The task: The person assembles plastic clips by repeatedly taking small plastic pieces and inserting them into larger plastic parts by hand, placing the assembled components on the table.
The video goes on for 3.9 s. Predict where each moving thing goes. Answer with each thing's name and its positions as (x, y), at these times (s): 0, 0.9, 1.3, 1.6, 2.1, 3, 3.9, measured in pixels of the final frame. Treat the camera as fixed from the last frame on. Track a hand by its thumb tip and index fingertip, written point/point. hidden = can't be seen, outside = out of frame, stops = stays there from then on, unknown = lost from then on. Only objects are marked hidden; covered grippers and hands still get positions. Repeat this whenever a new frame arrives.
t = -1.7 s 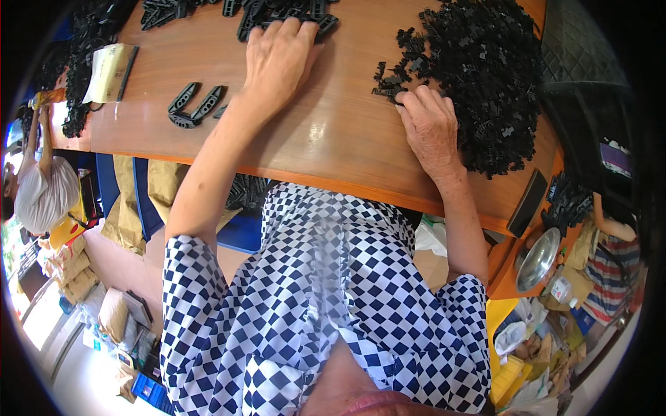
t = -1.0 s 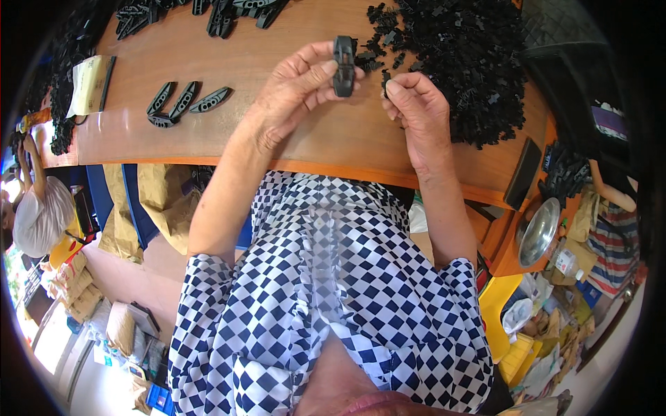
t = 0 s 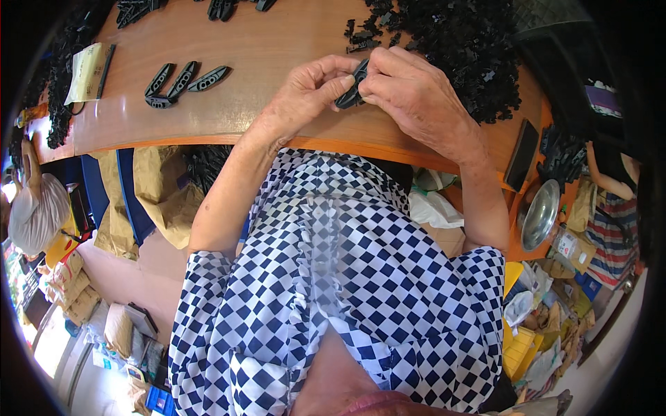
black oblong plastic clip body: (354, 85) (343, 68) (289, 82) (261, 84) (224, 88) stops
black oblong plastic clip body: hidden hidden hidden hidden outside (373, 73) (330, 89)
small black plastic insert: hidden hidden hidden hidden (391, 57) (378, 71) hidden
left hand: (354, 80)/(362, 68) (350, 97)/(341, 52) (299, 100)/(298, 75) (255, 51)/(254, 37) (274, 3)/outside (358, 65)/(366, 55) (337, 113)/(335, 73)
right hand: (375, 90)/(378, 89) (338, 79)/(327, 68) (361, 79)/(364, 57) (381, 70)/(380, 56) (394, 61)/(394, 60) (381, 78)/(376, 73) (332, 101)/(336, 79)

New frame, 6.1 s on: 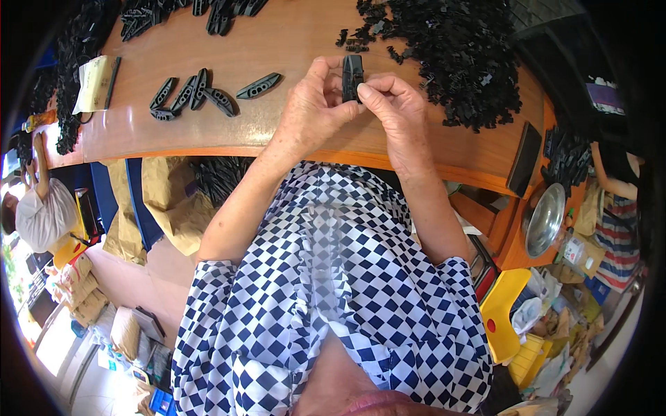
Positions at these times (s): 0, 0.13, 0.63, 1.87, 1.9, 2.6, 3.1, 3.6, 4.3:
black oblong plastic clip body: (353, 79) (351, 74) (348, 78) (204, 79) stops
black oblong plastic clip body: hidden hidden hidden hidden hidden (343, 55) (346, 63) (340, 80) (228, 64)
small black plastic insert: hidden hidden hidden (385, 72) (384, 73) (360, 64) (353, 66) hidden hidden
left hand: (363, 104)/(347, 66) (361, 102)/(345, 64) (362, 111)/(356, 71) (224, 28)/(227, 16) (223, 28)/(227, 16) (345, 71)/(338, 39) (350, 90)/(344, 50) (350, 108)/(341, 63) (234, 89)/(243, 48)
right hand: (360, 88)/(360, 87) (361, 86)/(361, 82) (352, 94)/(351, 80) (394, 73)/(389, 72) (394, 73)/(388, 73) (366, 68)/(363, 65) (356, 73)/(355, 72) (341, 90)/(342, 73) (366, 82)/(369, 62)

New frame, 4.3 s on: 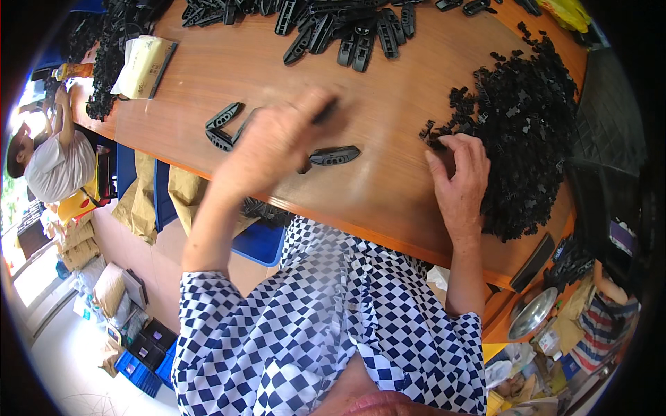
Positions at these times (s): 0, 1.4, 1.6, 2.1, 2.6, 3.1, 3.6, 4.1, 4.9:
black oblong plastic clip body: (324, 111) (295, 87) stops
black oblong plastic clip body: hidden (444, 159) (445, 163) (432, 166) (425, 157) (420, 156) (357, 131) (320, 107) (320, 107)
left hand: (313, 128)/(335, 92) (430, 165)/(436, 134) (431, 174)/(437, 136) (409, 169)/(427, 133) (412, 169)/(421, 131) (407, 171)/(418, 130) (339, 144)/(362, 113) (321, 39)/(308, 17) (423, 136)/(439, 118)
right hand: (430, 157)/(439, 142) (447, 167)/(447, 161) (444, 165)/(445, 161) (441, 176)/(443, 174) (424, 164)/(432, 140) (410, 154)/(407, 134) (467, 129)/(466, 115) (464, 127)/(467, 125) (455, 154)/(456, 150)

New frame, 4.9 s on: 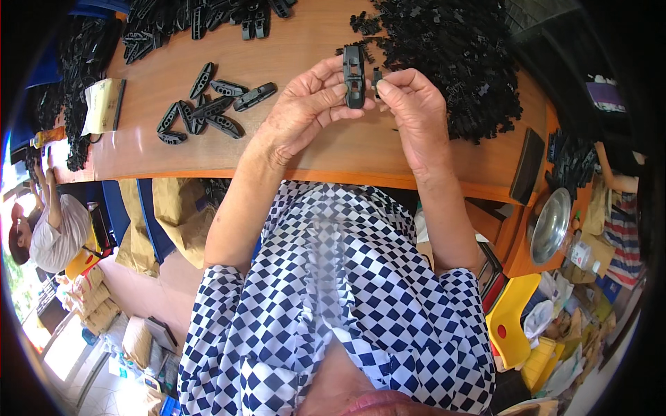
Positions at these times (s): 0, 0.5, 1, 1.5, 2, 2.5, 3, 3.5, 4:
black oblong plastic clip body: (354, 76) (368, 88) (350, 98) (279, 77) (239, 71) (208, 68) stops
black oblong plastic clip body: hidden hidden hidden hidden hidden hidden (371, 85) (386, 105) (376, 108)
small black plastic insert: hidden hidden hidden hidden (372, 73) (386, 70) (398, 87) (395, 92) hidden
left hand: (341, 81)/(357, 60) (357, 96)/(364, 66) (363, 122)/(354, 76) (312, 103)/(307, 71) (246, 9)/outside outside (350, 74)/(367, 68) (372, 95)/(379, 82) (368, 111)/(372, 84)
right hand: (383, 85)/(383, 82) (378, 90)/(375, 88) (354, 102)/(356, 85) (348, 100)/(347, 81) (381, 76)/(380, 70) (396, 84)/(399, 76) (400, 103)/(411, 100) (391, 106)/(402, 107) (379, 108)/(389, 100)

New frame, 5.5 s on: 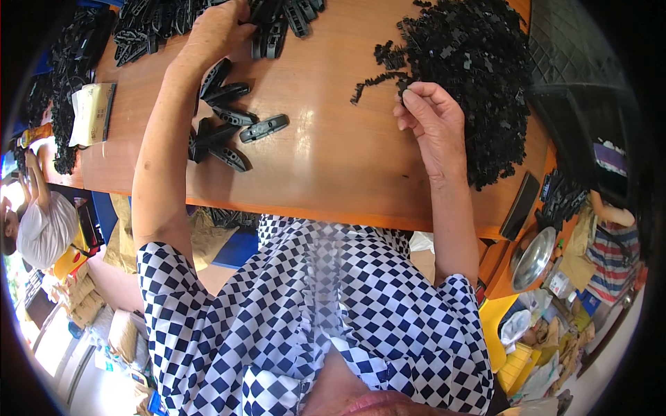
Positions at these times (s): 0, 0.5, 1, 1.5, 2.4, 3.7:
black oblong plastic clip body: hidden (350, 90) (377, 115) (373, 135) (355, 112) (325, 121)
small black plastic insert: (403, 87) (394, 109) (404, 114) hidden hidden hidden
left hand: (242, 32)/(236, 19) (336, 93)/(345, 70) (364, 117)/(375, 92) (366, 130)/(377, 109) (360, 134)/(353, 94) (323, 134)/(330, 106)
right hand: (405, 92)/(405, 91) (394, 116)/(396, 114) (407, 119)/(403, 119) (394, 140)/(397, 141) (364, 118)/(367, 115) (378, 104)/(379, 86)

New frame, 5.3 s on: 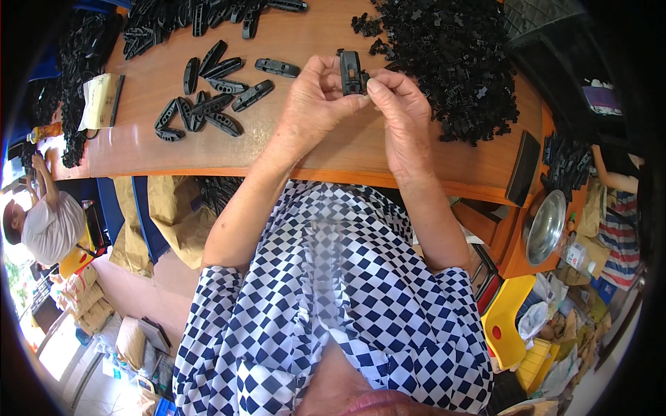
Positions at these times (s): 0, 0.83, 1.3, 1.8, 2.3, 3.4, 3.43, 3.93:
black oblong plastic clip body: (351, 75) (336, 105) (308, 106) (277, 109) stops
black oblong plastic clip body: (251, 22) (251, 22) (251, 22) (251, 27) (330, 76) (357, 93) (357, 93) (349, 88)
small black plastic insert: hidden (341, 64) (339, 78) (336, 66) (362, 76) hidden hidden hidden
left hand: (367, 101)/(350, 71) (346, 128)/(332, 85) (302, 97)/(295, 83) (252, 38)/(240, 32) (337, 87)/(334, 61) (360, 116)/(353, 85) (360, 116)/(353, 85) (342, 117)/(348, 75)
right hand: (369, 87)/(369, 82) (336, 113)/(334, 97) (357, 77)/(350, 67) (344, 76)/(344, 72) (363, 86)/(364, 85) (359, 96)/(364, 82) (357, 96)/(362, 81) (354, 97)/(353, 84)

